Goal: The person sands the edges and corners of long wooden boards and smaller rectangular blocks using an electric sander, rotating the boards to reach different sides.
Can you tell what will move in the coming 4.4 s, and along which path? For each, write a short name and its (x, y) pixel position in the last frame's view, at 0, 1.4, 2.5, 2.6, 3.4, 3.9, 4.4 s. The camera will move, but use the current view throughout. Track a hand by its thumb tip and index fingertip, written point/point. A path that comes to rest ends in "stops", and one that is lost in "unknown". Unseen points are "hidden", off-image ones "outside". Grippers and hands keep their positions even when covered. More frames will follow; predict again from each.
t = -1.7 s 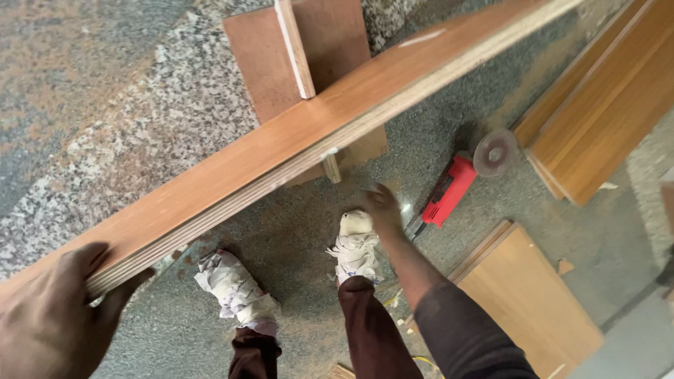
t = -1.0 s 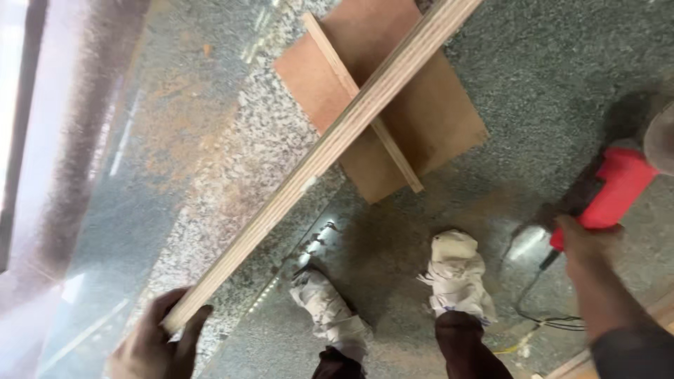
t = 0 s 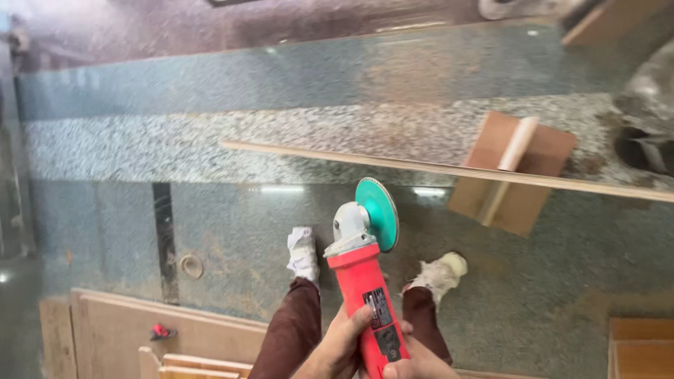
red angle grinder with teal sanding disc: (359, 274) (318, 222) (189, 189) (202, 191) (238, 185) (220, 192) (234, 198)
left hand: (367, 307)/(382, 285) (349, 250)/(340, 236) (240, 203)/(235, 203) (252, 205)/(248, 204) (284, 210)/(279, 202) (263, 208)/(258, 204) (281, 219)/(275, 212)
right hand: (391, 378)/(362, 348) (377, 265)/(357, 254) (257, 213)/(261, 232) (270, 215)/(272, 227) (296, 214)/(293, 213) (289, 221)/(290, 230) (293, 225)/(292, 224)

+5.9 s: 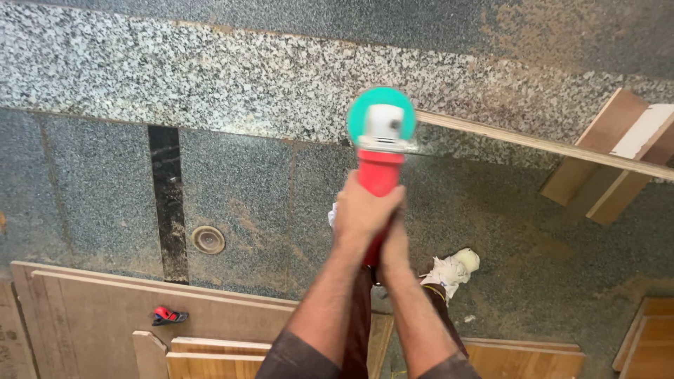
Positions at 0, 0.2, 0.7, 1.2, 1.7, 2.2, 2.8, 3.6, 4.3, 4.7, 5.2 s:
red angle grinder with teal sanding disc: (379, 168) (332, 158) (376, 174) (441, 182) (323, 162) (386, 166) (467, 175) (441, 174) (398, 168) (480, 181) (453, 186)
left hand: (400, 189)/(366, 178) (360, 173)/(330, 169) (398, 192)/(367, 182) (454, 211)/(417, 192) (354, 176)/(327, 168) (423, 180)/(388, 172) (499, 200)/(456, 185) (465, 198)/(427, 184) (423, 187)/(387, 177) (494, 208)/(452, 190) (494, 206)/(453, 195)
right hand: (405, 201)/(377, 197) (367, 188)/(341, 205) (405, 205)/(377, 205) (445, 219)/(415, 206) (358, 192)/(340, 207) (412, 200)/(384, 211) (486, 207)/(445, 199) (460, 212)/(426, 203) (422, 202)/(391, 199) (477, 216)/(446, 204) (478, 217)/(438, 223)

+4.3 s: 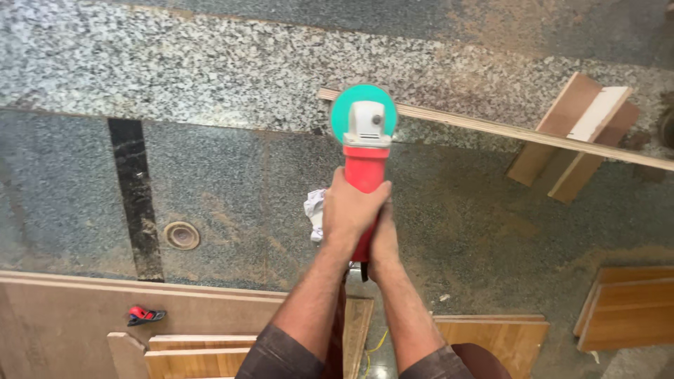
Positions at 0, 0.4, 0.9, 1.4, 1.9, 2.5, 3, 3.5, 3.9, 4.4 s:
red angle grinder with teal sanding disc: (365, 164) (446, 176) (422, 182) (546, 206) (470, 180) (606, 211) (549, 186) (459, 160) (383, 148) (303, 157)
left hand: (387, 184)/(354, 174) (458, 204)/(419, 186) (459, 201)/(420, 191) (578, 239)/(528, 214) (520, 203)/(474, 190) (637, 243)/(583, 217) (583, 219)/(531, 200) (486, 192)/(442, 173) (400, 172)/(366, 162) (327, 172)/(301, 167)
right hand: (390, 199)/(362, 196) (444, 211)/(416, 200) (448, 213)/(411, 219) (557, 243)/(505, 227) (496, 211)/(453, 227) (614, 248)/(556, 233) (562, 227)/(512, 215) (477, 198)/(438, 197) (408, 184)/(379, 182) (342, 184)/(325, 202)

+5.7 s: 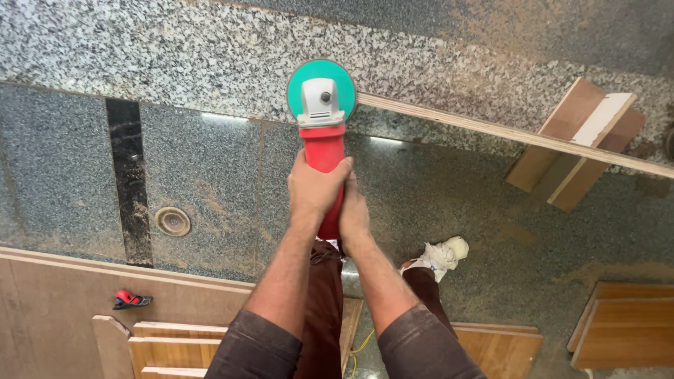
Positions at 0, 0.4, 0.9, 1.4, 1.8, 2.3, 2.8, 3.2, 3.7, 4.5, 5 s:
red angle grinder with teal sanding disc: (323, 145) (371, 172) (374, 166) (323, 155) (373, 164) (455, 181) (508, 187) (489, 172) (482, 192) (458, 175) (535, 190)
left hand: (349, 162)/(320, 153) (394, 193)/(360, 179) (394, 190)/(358, 174) (350, 171)/(321, 164) (402, 180)/(371, 171) (487, 204)/(449, 189) (546, 213)/(504, 195) (528, 194)/(485, 177) (529, 214)/(487, 198) (505, 193)/(465, 181) (586, 211)/(541, 197)
right hand: (355, 174)/(333, 188) (398, 202)/(371, 199) (394, 199)/(366, 191) (356, 186)/(331, 200) (401, 195)/(372, 202) (470, 213)/(437, 203) (519, 223)/(478, 216) (508, 208)/(467, 206) (499, 222)/(464, 225) (484, 205)/(445, 219) (553, 221)/(511, 219)

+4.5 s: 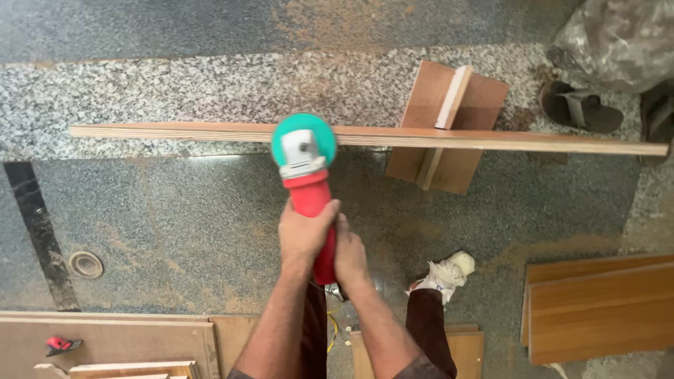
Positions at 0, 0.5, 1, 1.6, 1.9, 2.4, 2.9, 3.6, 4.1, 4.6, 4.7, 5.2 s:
red angle grinder with teal sanding disc: (307, 191) (393, 192) (477, 192) (383, 193) (433, 198) (512, 198) (417, 182) (479, 201) (578, 195) (552, 194) (568, 196) (512, 173)
left hand: (335, 202)/(310, 196) (427, 208)/(393, 199) (505, 220)/(464, 206) (420, 210)/(386, 204) (471, 219)/(433, 208) (546, 227)/(498, 210) (453, 205)/(415, 195) (523, 230)/(478, 214) (616, 234)/(560, 207) (594, 230)/(544, 210) (604, 230)/(553, 206) (550, 203)/(501, 188)
right hand: (345, 215)/(329, 234) (426, 221)/(401, 224) (493, 227)/(454, 222) (420, 221)/(393, 240) (465, 228)/(432, 228) (528, 234)/(481, 223) (448, 213)/(415, 215) (504, 234)/(464, 231) (595, 240)/(542, 222) (574, 237)/(517, 228) (588, 239)/(533, 222) (531, 213)/(487, 205)

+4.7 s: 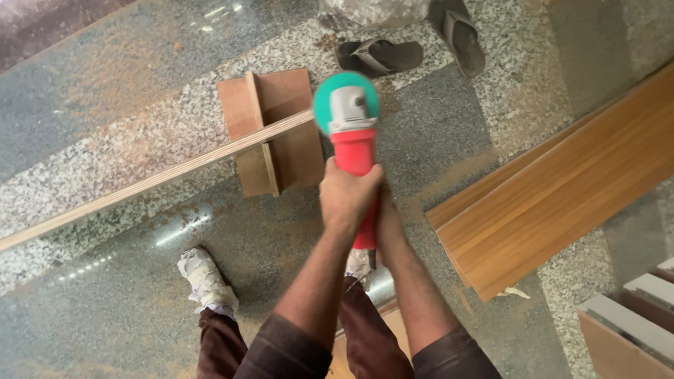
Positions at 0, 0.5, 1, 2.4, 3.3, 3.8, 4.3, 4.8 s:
red angle grinder with teal sanding disc: (354, 149) (302, 151) (263, 191) (236, 198) (352, 164) (271, 192) (152, 240) (246, 206)
left hand: (377, 166)/(345, 163) (323, 164)/(295, 168) (287, 197)/(270, 201) (246, 207)/(231, 210) (367, 185)/(339, 183) (274, 205)/(258, 207) (149, 242)/(144, 247) (243, 227)/(233, 224)
right hand: (387, 178)/(365, 182) (339, 177)/(324, 184) (308, 207)/(300, 221) (276, 214)/(272, 227) (367, 191)/(355, 197) (303, 213)/(294, 217) (195, 247)/(207, 268) (264, 233)/(261, 232)

